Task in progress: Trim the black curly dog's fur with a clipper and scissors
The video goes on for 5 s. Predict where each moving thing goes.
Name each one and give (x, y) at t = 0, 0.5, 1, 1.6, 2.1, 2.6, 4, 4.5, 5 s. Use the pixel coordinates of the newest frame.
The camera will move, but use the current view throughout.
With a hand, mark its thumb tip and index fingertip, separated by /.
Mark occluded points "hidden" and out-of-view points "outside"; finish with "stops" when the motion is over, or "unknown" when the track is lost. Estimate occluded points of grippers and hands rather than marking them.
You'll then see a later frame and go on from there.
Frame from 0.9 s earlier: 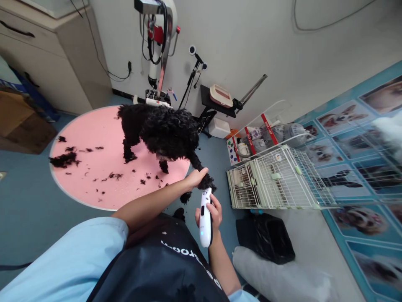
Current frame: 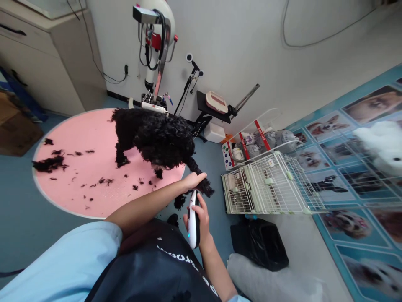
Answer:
white and black electric clipper: (193, 220) (197, 222) (198, 220) (201, 216) (212, 231) (214, 230) (207, 228) (211, 227) (205, 221)
right hand: (188, 215)/(192, 207) (191, 214)/(197, 211) (193, 213)/(196, 209) (198, 210)/(200, 207) (202, 223)/(210, 217) (203, 223)/(211, 215) (197, 223)/(208, 215) (200, 220)/(211, 213) (194, 219)/(202, 210)

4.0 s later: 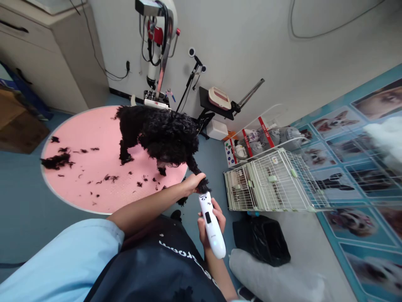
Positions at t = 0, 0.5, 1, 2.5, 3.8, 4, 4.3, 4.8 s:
white and black electric clipper: (212, 225) (215, 223) (209, 218) (215, 208) (213, 214) stops
right hand: (202, 220)/(213, 212) (205, 217)/(216, 210) (198, 215)/(206, 207) (204, 209)/(209, 197) (204, 209)/(214, 204) (206, 210)/(215, 206) (202, 208)/(212, 203) (205, 215)/(217, 206)

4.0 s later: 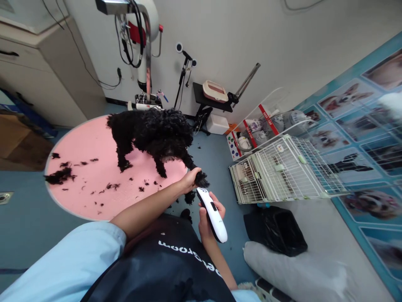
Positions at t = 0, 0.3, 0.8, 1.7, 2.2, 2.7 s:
white and black electric clipper: (212, 214) (210, 213) (211, 214) (199, 216) (199, 213) (213, 212)
right hand: (204, 211)/(214, 205) (201, 208)/(211, 202) (202, 216)/(216, 205) (195, 210)/(198, 205) (196, 209)/(197, 204) (203, 206)/(211, 200)

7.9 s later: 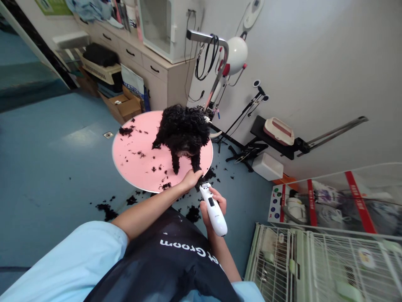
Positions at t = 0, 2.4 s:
white and black electric clipper: (214, 210) (225, 205)
right hand: (202, 202)/(213, 198) (216, 199)/(224, 194)

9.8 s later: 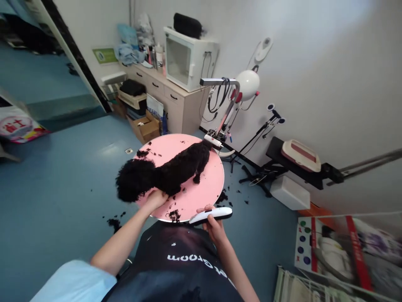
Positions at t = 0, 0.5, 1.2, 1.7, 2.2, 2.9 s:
white and black electric clipper: (212, 215) (220, 204) (208, 182) (204, 178) (201, 179) (195, 192)
black curly dog: (168, 174) (176, 161) (186, 144) (184, 142) stops
right hand: (208, 214)/(206, 210) (215, 205)/(215, 201) (203, 180)/(205, 180) (198, 177)/(201, 177) (194, 178)/(199, 178) (185, 190)/(192, 184)

